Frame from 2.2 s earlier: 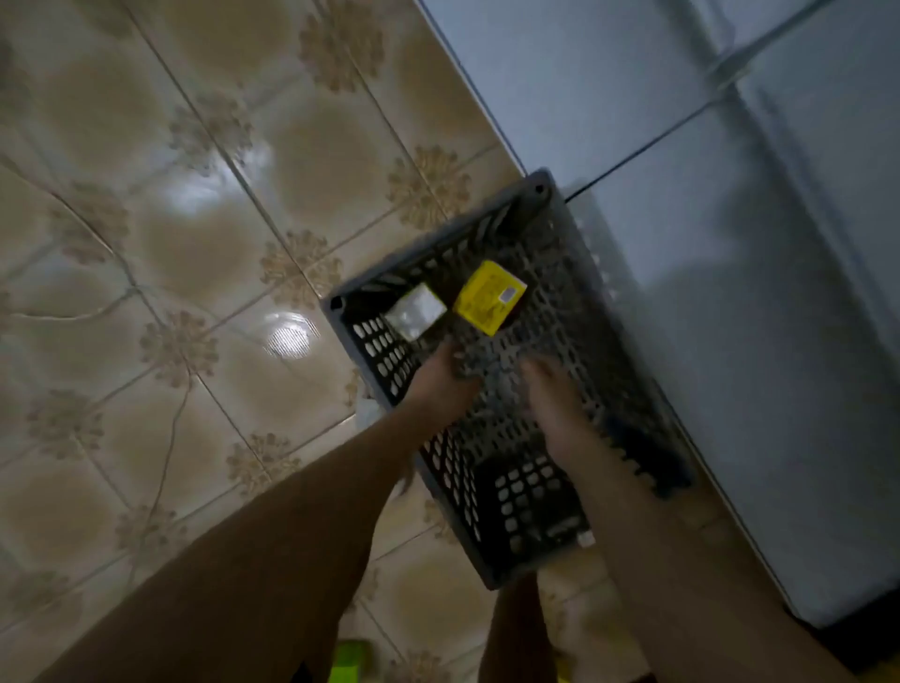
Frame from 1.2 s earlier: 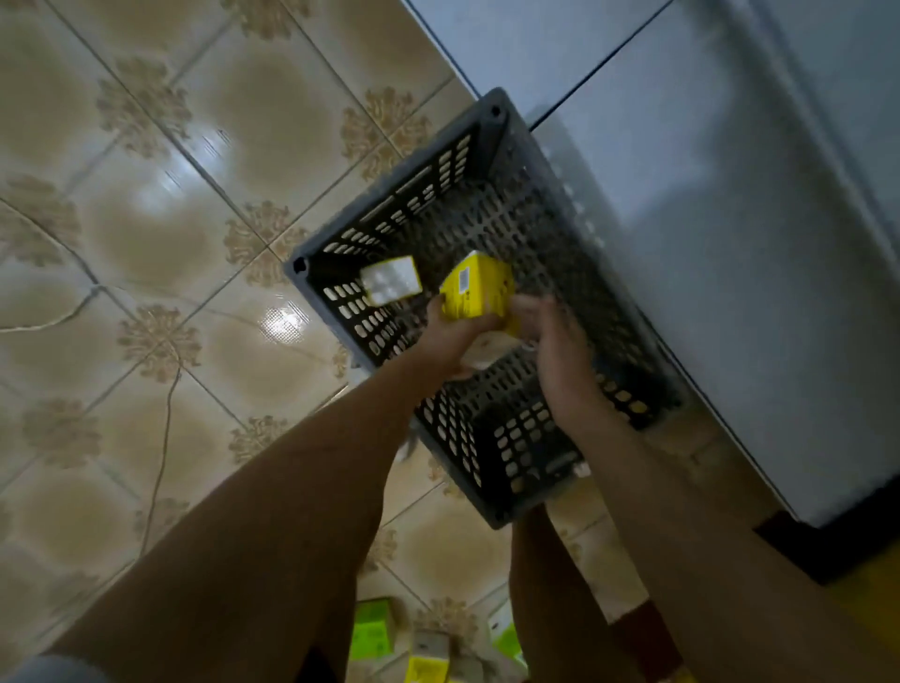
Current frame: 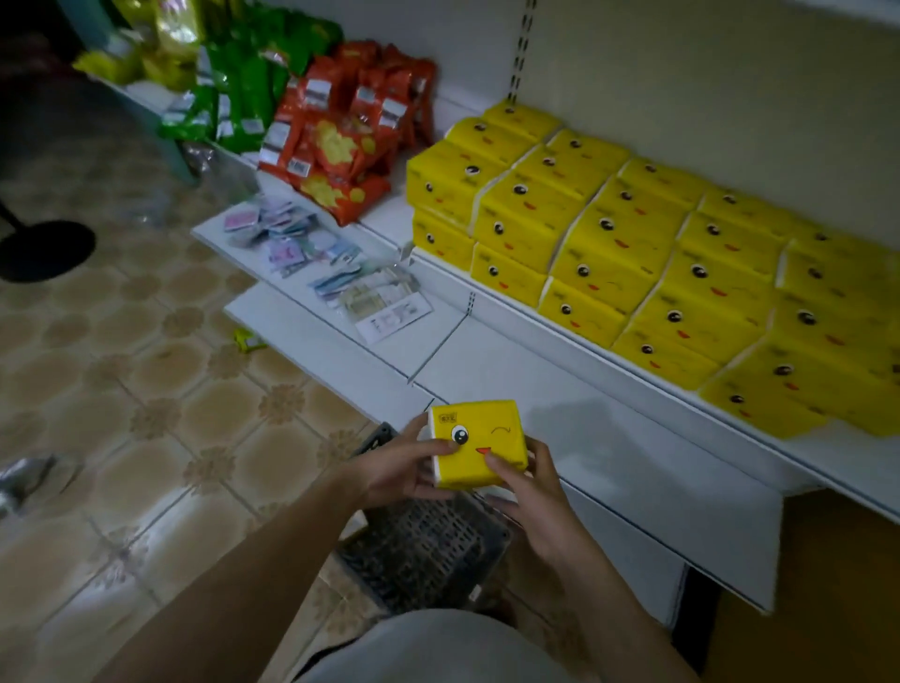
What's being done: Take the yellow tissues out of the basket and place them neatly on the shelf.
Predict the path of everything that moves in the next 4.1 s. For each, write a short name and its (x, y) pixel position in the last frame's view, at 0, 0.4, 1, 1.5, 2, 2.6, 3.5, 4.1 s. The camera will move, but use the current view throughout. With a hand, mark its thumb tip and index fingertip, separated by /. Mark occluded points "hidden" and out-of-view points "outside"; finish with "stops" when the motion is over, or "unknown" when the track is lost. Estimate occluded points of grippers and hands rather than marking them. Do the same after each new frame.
yellow tissue pack: (478, 442) (624, 483) outside (876, 436) (872, 455) stops
yellow tissue pack: (353, 524) (353, 524) (353, 524) (353, 524) (353, 524) hidden hidden (390, 493)
left hand: (462, 444)/(455, 417) (622, 466)/(621, 447) (890, 522)/(895, 498) (884, 491)/(875, 454) (661, 483)/(677, 468) (365, 465)/(355, 455) (350, 500)/(344, 508) (386, 481)/(379, 495)
right hand: (490, 455)/(509, 430) (659, 495)/(689, 468) outside outside (747, 487)/(740, 473) (387, 452)/(399, 448) (361, 499)/(357, 509) (400, 502)/(414, 466)

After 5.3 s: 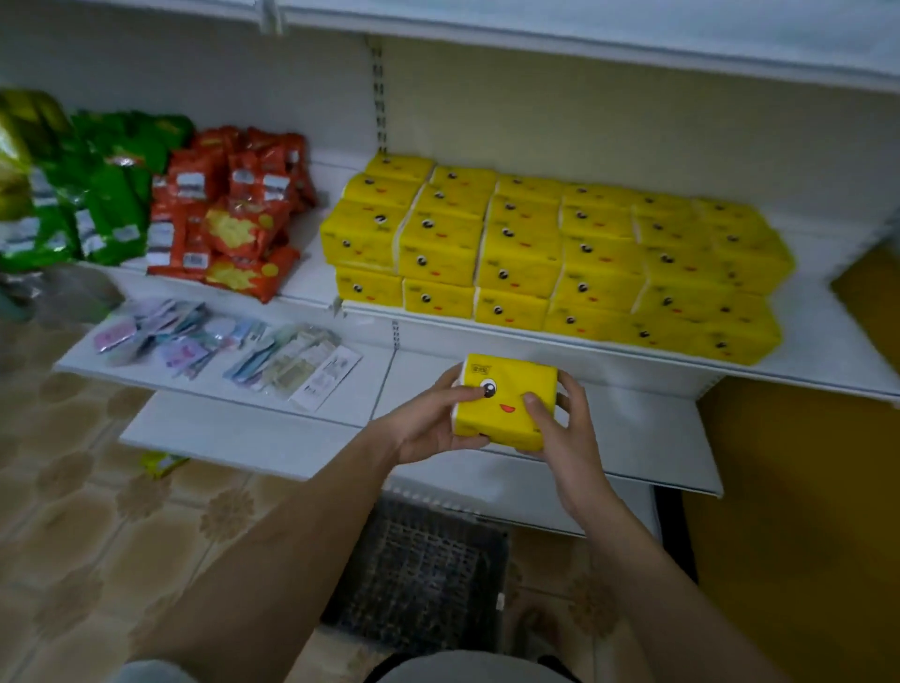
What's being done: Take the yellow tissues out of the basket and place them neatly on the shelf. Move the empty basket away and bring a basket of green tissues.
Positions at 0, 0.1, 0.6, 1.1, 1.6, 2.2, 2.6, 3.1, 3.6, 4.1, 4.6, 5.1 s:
yellow tissue pack: (506, 401) (542, 380) (865, 279) (776, 294) (761, 313) hidden hidden hidden hidden hidden hidden hidden
dark plastic basket: (419, 575) (419, 575) (419, 575) (419, 575) (419, 575) (400, 565) (305, 604) (164, 582) (108, 530) outside stops
left hand: (486, 391)/(485, 369) (538, 362)/(525, 333) (860, 305)/(838, 231) (757, 309)/(761, 266) (560, 473)/(559, 453) (501, 591)/(483, 576) (395, 626)/(391, 588) (238, 612)/(243, 566) (150, 574)/(135, 550) outside outside unknown
right hand: (529, 393)/(554, 367) (573, 378)/(608, 349) (831, 313)/(895, 273) (784, 317)/(808, 282) (589, 458)/(582, 443) (494, 524)/(495, 521) (398, 546)/(395, 531) (264, 552)/(250, 553) (188, 523)/(170, 517) outside outside unknown

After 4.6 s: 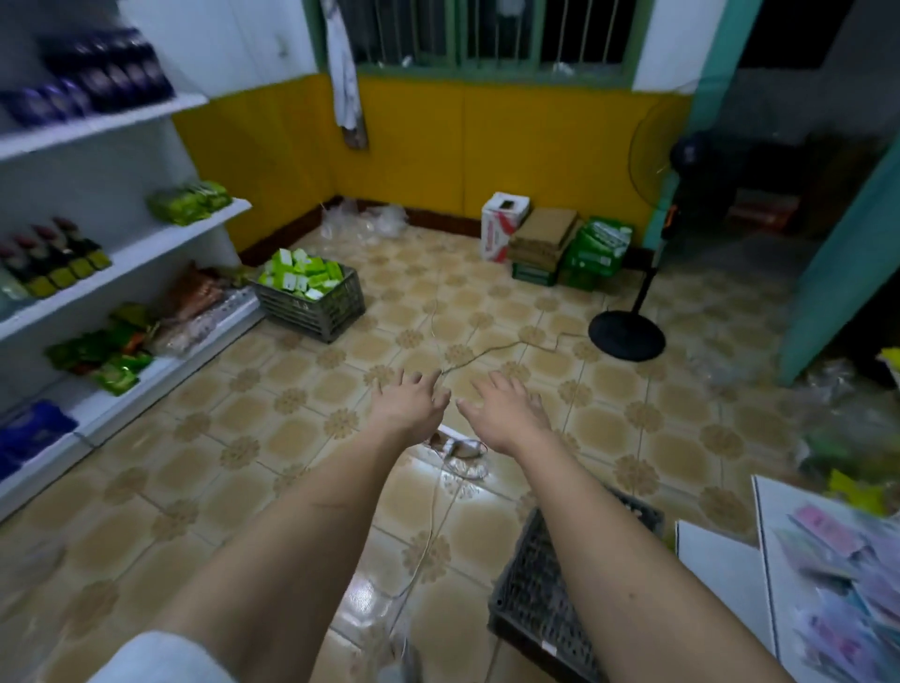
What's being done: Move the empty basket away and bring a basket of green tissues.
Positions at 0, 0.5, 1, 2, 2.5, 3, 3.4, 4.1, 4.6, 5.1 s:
green tissue pack: hidden hidden hidden hidden hidden hidden hidden (284, 229) (301, 287) (311, 285)
green tissue pack: hidden hidden hidden hidden hidden hidden hidden (263, 220) (271, 276) (280, 274)
green tissue pack: hidden hidden hidden hidden hidden hidden hidden (274, 218) (284, 271) (293, 268)
left hand: (444, 388)/(434, 365) (331, 265)/(319, 259) (352, 193)/(340, 195) (332, 118)/(324, 120) (332, 120)/(324, 124) (331, 137)/(322, 142) (292, 161)/(283, 171) (289, 219)/(292, 229) (315, 281)/(328, 287) (324, 284)/(330, 282)
right hand: (461, 397)/(473, 378) (352, 267)/(368, 251) (369, 184)/(381, 178) (339, 122)/(346, 121) (337, 122)/(342, 123) (336, 134)/(334, 137) (305, 159)/(300, 163) (287, 206)/(284, 214) (255, 260)/(263, 264) (257, 256)/(267, 266)

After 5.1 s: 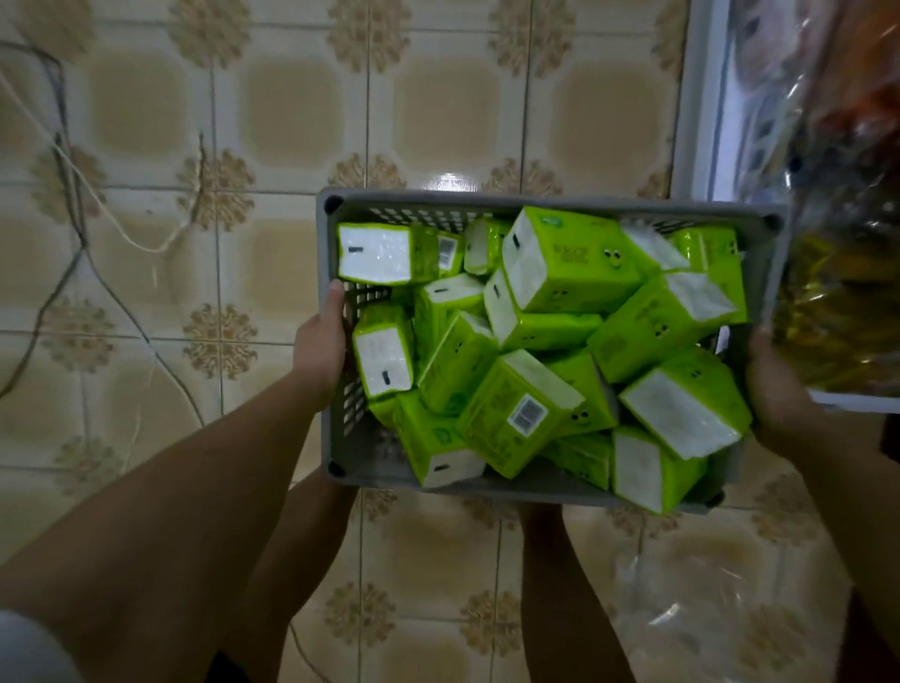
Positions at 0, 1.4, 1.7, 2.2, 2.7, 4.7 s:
gray basket of green tissues: (546, 349) hidden hidden hidden hidden outside
green tissue pack: (387, 253) hidden hidden hidden hidden outside
green tissue pack: (570, 260) hidden hidden hidden hidden outside
green tissue pack: (541, 323) hidden hidden hidden hidden outside

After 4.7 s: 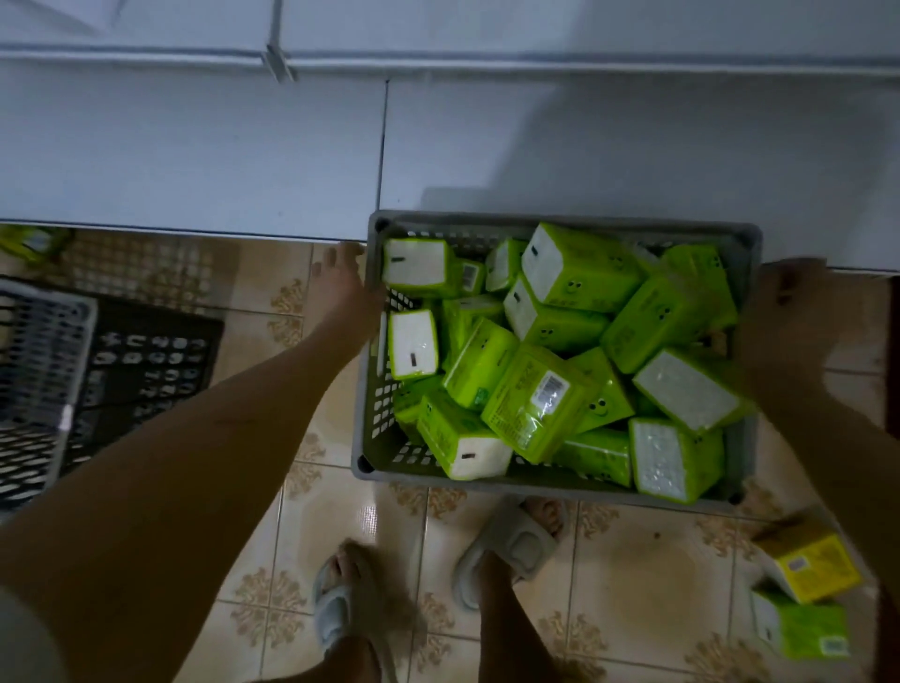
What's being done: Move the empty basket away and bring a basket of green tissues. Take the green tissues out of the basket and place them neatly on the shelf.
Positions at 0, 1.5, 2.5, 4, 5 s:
gray basket of green tissues: (555, 359) (535, 319) stops
green tissue pack: (419, 266) (412, 162) outside outside outside
green tissue pack: (579, 268) (479, 294) hidden (554, 289) (576, 167)
left hand: (382, 284)/(356, 256) (391, 48)/(428, 34) outside (546, 287)/(551, 224) (543, 204)/(543, 93)
right hand: (749, 275)/(745, 281) (444, 173)/(421, 109) outside (587, 231)/(613, 243) (710, 32)/(690, 24)

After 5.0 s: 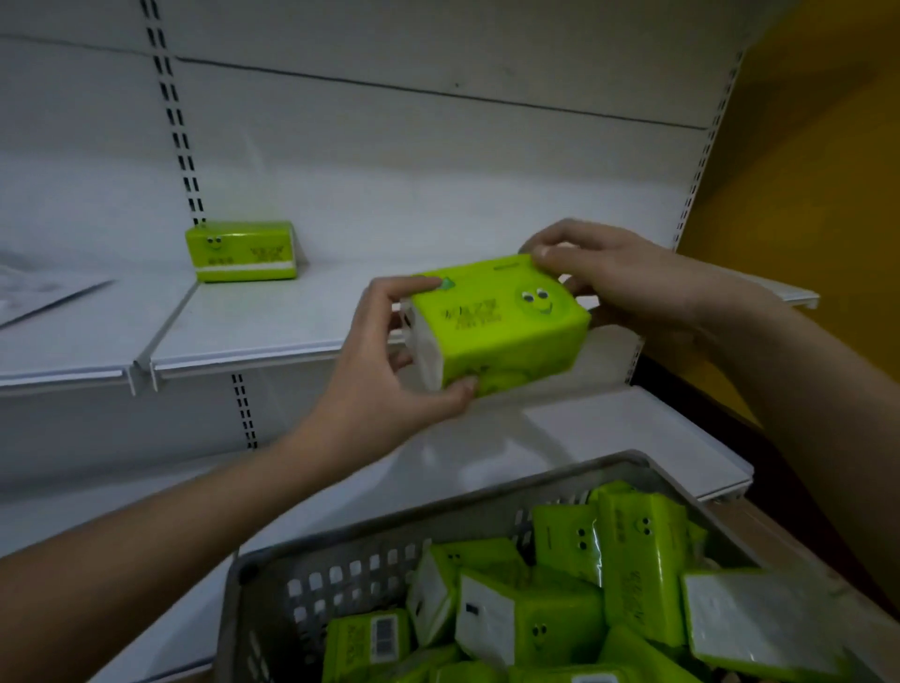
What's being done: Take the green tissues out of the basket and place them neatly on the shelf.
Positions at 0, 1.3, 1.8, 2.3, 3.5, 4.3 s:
green tissue pack: (495, 324) (327, 244) stops
green tissue pack: (529, 617) (529, 617) (529, 617) (526, 616) (506, 378) (445, 261)
left hand: (475, 383)/(441, 294) (292, 252)/(302, 215) (399, 297)/(410, 309) (509, 584)/(482, 554) (486, 402)/(469, 333) (424, 259)/(430, 229)
right hand: (532, 250)/(515, 260) (362, 264)/(346, 222) (421, 320)/(404, 338) (524, 537)/(544, 548) (551, 356)/(516, 309) (474, 270)/(448, 234)

